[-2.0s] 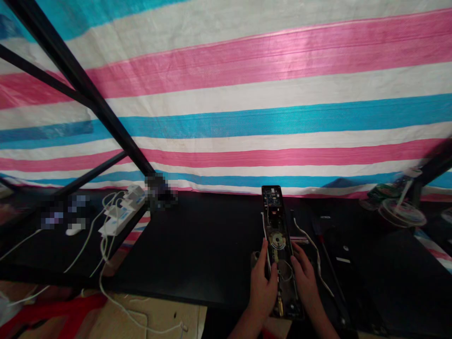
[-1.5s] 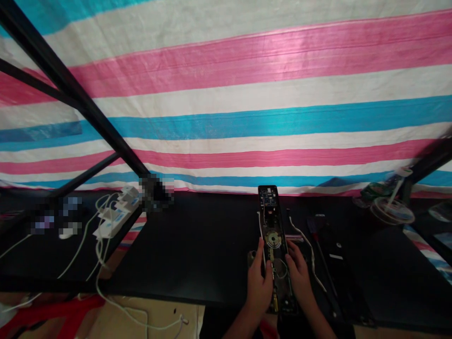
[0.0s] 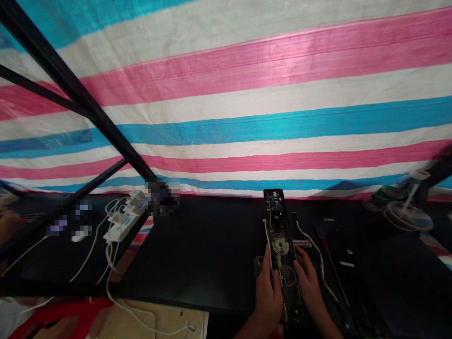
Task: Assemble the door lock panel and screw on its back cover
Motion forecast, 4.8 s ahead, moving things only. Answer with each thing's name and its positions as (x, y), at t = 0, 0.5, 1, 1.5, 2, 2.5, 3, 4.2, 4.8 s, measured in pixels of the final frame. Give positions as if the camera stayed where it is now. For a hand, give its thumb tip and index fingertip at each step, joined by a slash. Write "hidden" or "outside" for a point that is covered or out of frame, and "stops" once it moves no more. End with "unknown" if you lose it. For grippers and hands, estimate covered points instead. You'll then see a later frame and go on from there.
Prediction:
thin white lock wire: (268, 241) (268, 241) (279, 243) (285, 249) (277, 237) (277, 238) (271, 234) stops
left hand: (275, 271)/(268, 249) (278, 276)/(275, 254) (280, 272)/(290, 259) (279, 269)/(288, 260) (274, 270)/(275, 252) (274, 272)/(270, 251) stops
right hand: (294, 260)/(292, 248) (294, 260)/(292, 247) (288, 244)/(282, 232) (301, 244)/(296, 237) (285, 218)/(278, 216) (293, 222)/(286, 216) (272, 208)/(268, 208) stops

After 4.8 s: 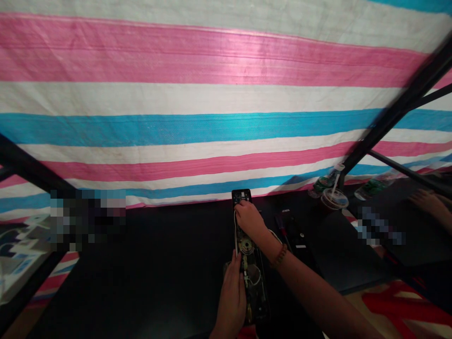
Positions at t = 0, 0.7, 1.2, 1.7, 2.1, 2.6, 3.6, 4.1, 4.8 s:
left hand: (238, 275)/(239, 255) (109, 217)/(101, 214) (165, 224)/(165, 219) (241, 261)/(237, 243) stops

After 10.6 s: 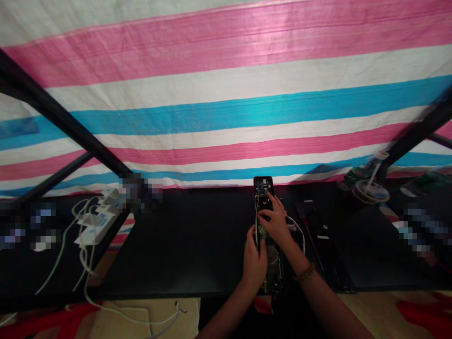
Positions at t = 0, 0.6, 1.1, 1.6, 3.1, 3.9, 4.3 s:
left hand: (261, 239)/(256, 227) (262, 239)/(257, 227) (262, 239)/(257, 226) (262, 239)/(257, 226) (262, 241)/(255, 227) (251, 246)/(253, 238) (250, 244)/(252, 237)
right hand: (260, 215)/(257, 216) (261, 215)/(259, 216) (262, 216)/(260, 218) (262, 215)/(262, 201) (270, 213)/(270, 201) (292, 240)/(287, 241) (292, 236)/(291, 239)

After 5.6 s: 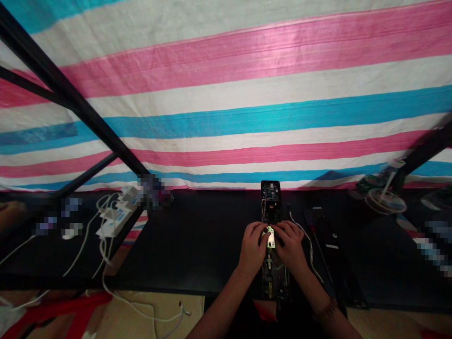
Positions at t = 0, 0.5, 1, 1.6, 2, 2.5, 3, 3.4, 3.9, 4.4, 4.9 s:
long white connector cable: (309, 241) (309, 241) (309, 241) (309, 241) (309, 241) (309, 241) (309, 241) (309, 241) (312, 242) (303, 234) (306, 234)
left hand: (266, 233)/(269, 226) (266, 233)/(270, 226) (265, 237)/(269, 229) (272, 234)/(276, 228) (274, 234)/(277, 227) (276, 237)/(278, 229) (271, 234)/(275, 225) (271, 233)/(271, 228) (273, 244)/(268, 228) stops
right hand: (275, 236)/(269, 226) (276, 236)/(272, 231) (277, 236)/(274, 230) (279, 242)/(275, 231) (301, 238)/(297, 230) (322, 240)/(322, 233) (319, 219)/(316, 214) (308, 221)/(309, 218) (291, 209)/(292, 207) (285, 188)/(282, 188) (280, 187)/(277, 188)

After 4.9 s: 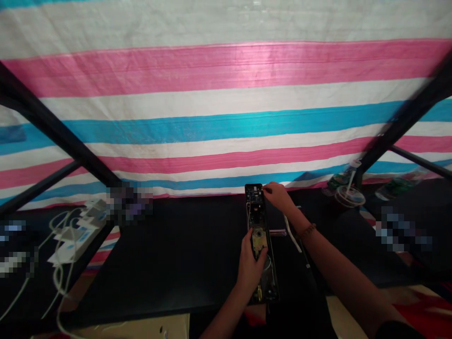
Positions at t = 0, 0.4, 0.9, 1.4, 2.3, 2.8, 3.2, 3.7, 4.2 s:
long white connector cable: (289, 232) (296, 244) (291, 244) (291, 241) (291, 242) (290, 246) (286, 241) (282, 240) (269, 248)
left hand: (262, 248)/(252, 229) (260, 252)/(252, 235) (259, 253)/(257, 236) (260, 254)/(257, 237) (259, 253)/(256, 238) (259, 253)/(257, 238) (256, 251)/(257, 237) (256, 247)/(257, 237) (258, 249)/(265, 250)
right hand: (264, 190)/(261, 191) (262, 200)/(261, 203) (261, 204)/(259, 205) (261, 203)/(260, 206) (261, 202)/(260, 204) (260, 201)/(259, 204) (282, 231)/(278, 224) (279, 252)/(278, 242) (264, 270)/(259, 265)

